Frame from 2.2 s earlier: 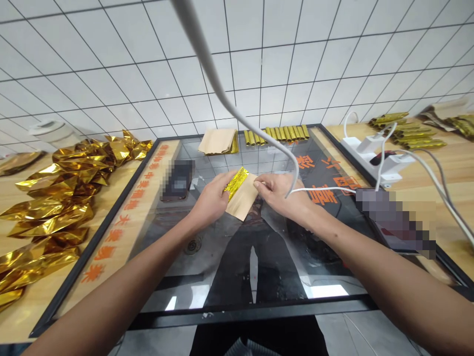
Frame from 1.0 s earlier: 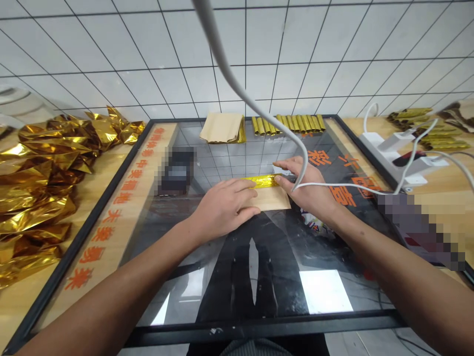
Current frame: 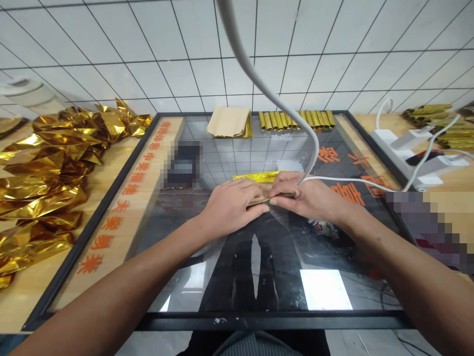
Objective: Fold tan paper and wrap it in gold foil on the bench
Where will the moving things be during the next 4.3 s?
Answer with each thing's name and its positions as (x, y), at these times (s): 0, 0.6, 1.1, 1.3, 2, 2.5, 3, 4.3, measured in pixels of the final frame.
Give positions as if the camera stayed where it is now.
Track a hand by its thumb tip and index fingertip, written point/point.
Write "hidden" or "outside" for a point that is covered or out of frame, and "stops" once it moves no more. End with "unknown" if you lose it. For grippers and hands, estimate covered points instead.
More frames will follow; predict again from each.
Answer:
left hand: (266, 204)/(260, 201) (256, 198)/(261, 196) (253, 188)/(251, 200) (252, 187)/(247, 199) (244, 188)/(240, 195) (240, 188)/(235, 196) (241, 187)/(245, 188) (276, 222)/(269, 190)
right hand: (272, 198)/(270, 203) (272, 193)/(273, 198) (271, 186)/(272, 197) (270, 187)/(272, 197) (276, 185)/(277, 187) (277, 185)/(280, 187) stops

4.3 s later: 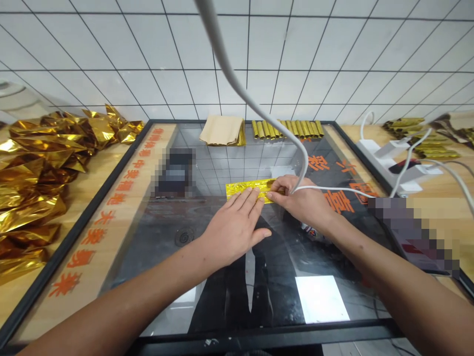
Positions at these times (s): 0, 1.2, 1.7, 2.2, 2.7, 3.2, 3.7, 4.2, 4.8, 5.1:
left hand: (271, 231)/(263, 199) (270, 229)/(262, 201) (270, 231)/(261, 200) (270, 231)/(261, 199) (271, 231)/(262, 199) (271, 232)/(263, 199) (249, 235)/(243, 206) (246, 224)/(242, 201) (249, 222)/(245, 199) (248, 220)/(241, 198)
right hand: (271, 193)/(274, 194) (283, 187)/(287, 188) (276, 196)/(286, 189) (275, 188)/(286, 190) (275, 197)/(271, 192) (267, 218)/(264, 194) stops

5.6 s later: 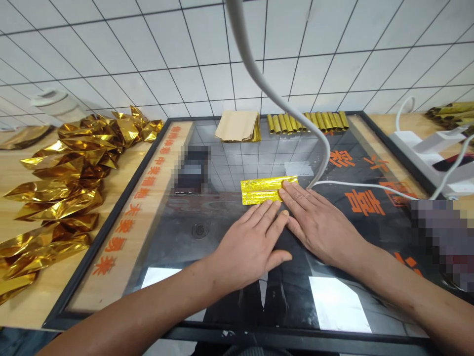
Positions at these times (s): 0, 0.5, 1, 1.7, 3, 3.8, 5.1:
left hand: (294, 258)/(285, 215) (291, 251)/(285, 215) (290, 250)/(285, 214) (288, 249)/(283, 215) (289, 248)/(284, 213) (279, 249)/(271, 215) (280, 250)/(272, 213)
right hand: (286, 218)/(278, 193) (286, 217)/(280, 192) (286, 214)/(280, 191) (286, 234)/(269, 205) (298, 223)/(282, 198) (293, 228)/(276, 207) (289, 224)/(276, 204)

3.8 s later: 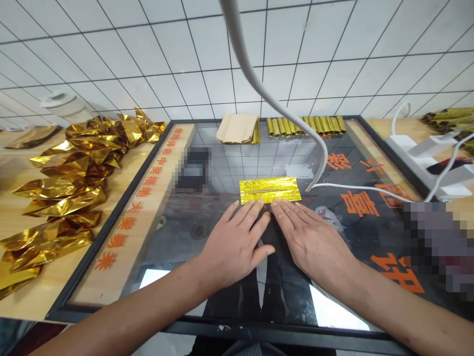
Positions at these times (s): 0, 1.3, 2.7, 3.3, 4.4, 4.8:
gold foil sheet with tan paper backing: (270, 190) (269, 190) (257, 192) (260, 196) (261, 195) (264, 195)
left hand: (275, 248)/(269, 215) (276, 249)/(269, 213) (244, 195)/(254, 180) (260, 202)/(268, 195) (265, 207)/(270, 195) (261, 197)/(266, 185)
right hand: (289, 228)/(273, 207) (286, 224)/(273, 205) (301, 199)/(300, 202) (294, 204)/(292, 203) (284, 215)/(271, 211) (293, 197)/(281, 196)

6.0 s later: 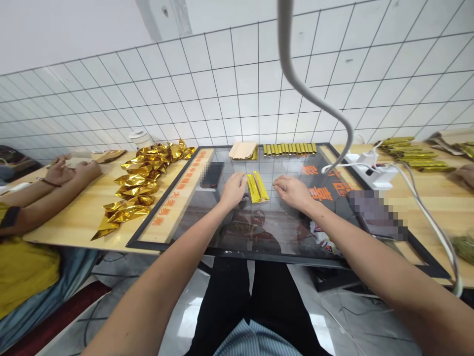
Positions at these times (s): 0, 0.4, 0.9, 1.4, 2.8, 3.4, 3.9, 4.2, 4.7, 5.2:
gold foil sheet with tan paper backing: (257, 187) (257, 187) (258, 189) (261, 190) (257, 190) (259, 180) (257, 176) stops
left hand: (245, 179)/(248, 176) (247, 181)/(248, 179) (256, 186)/(262, 185) (257, 187)/(256, 188) (254, 184)/(250, 188) (250, 172)/(249, 183) (249, 167)/(249, 178) (253, 173)/(247, 183) (250, 171)/(248, 182) (249, 171)/(248, 179)
right hand: (276, 186)/(272, 188) (277, 187)/(272, 189) (276, 190)/(271, 189) (265, 185)/(267, 188) (264, 180)/(270, 186) (268, 169)/(274, 178) (266, 170)/(270, 176) (267, 169)/(271, 174) stops

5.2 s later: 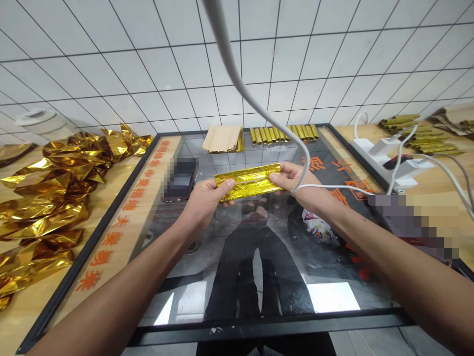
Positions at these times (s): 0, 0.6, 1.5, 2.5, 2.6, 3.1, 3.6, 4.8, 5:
gold foil sheet with tan paper backing: (250, 182) (248, 179) (254, 183) (253, 197) (251, 195) (249, 194) (252, 194) (256, 194) (257, 194)
left hand: (240, 181)/(237, 189) (237, 178)/(233, 188) (241, 178)/(239, 195) (246, 202)/(255, 190) (245, 201)/(254, 191) (246, 199)/(249, 183) (262, 218)/(253, 191) stops
right hand: (267, 177)/(271, 178) (263, 184)/(270, 182) (267, 176)/(273, 183) (257, 197)/(251, 177) (248, 211)/(247, 185) (247, 214)/(249, 189) (257, 211)/(258, 188) (267, 202)/(266, 183) (270, 202)/(268, 182)

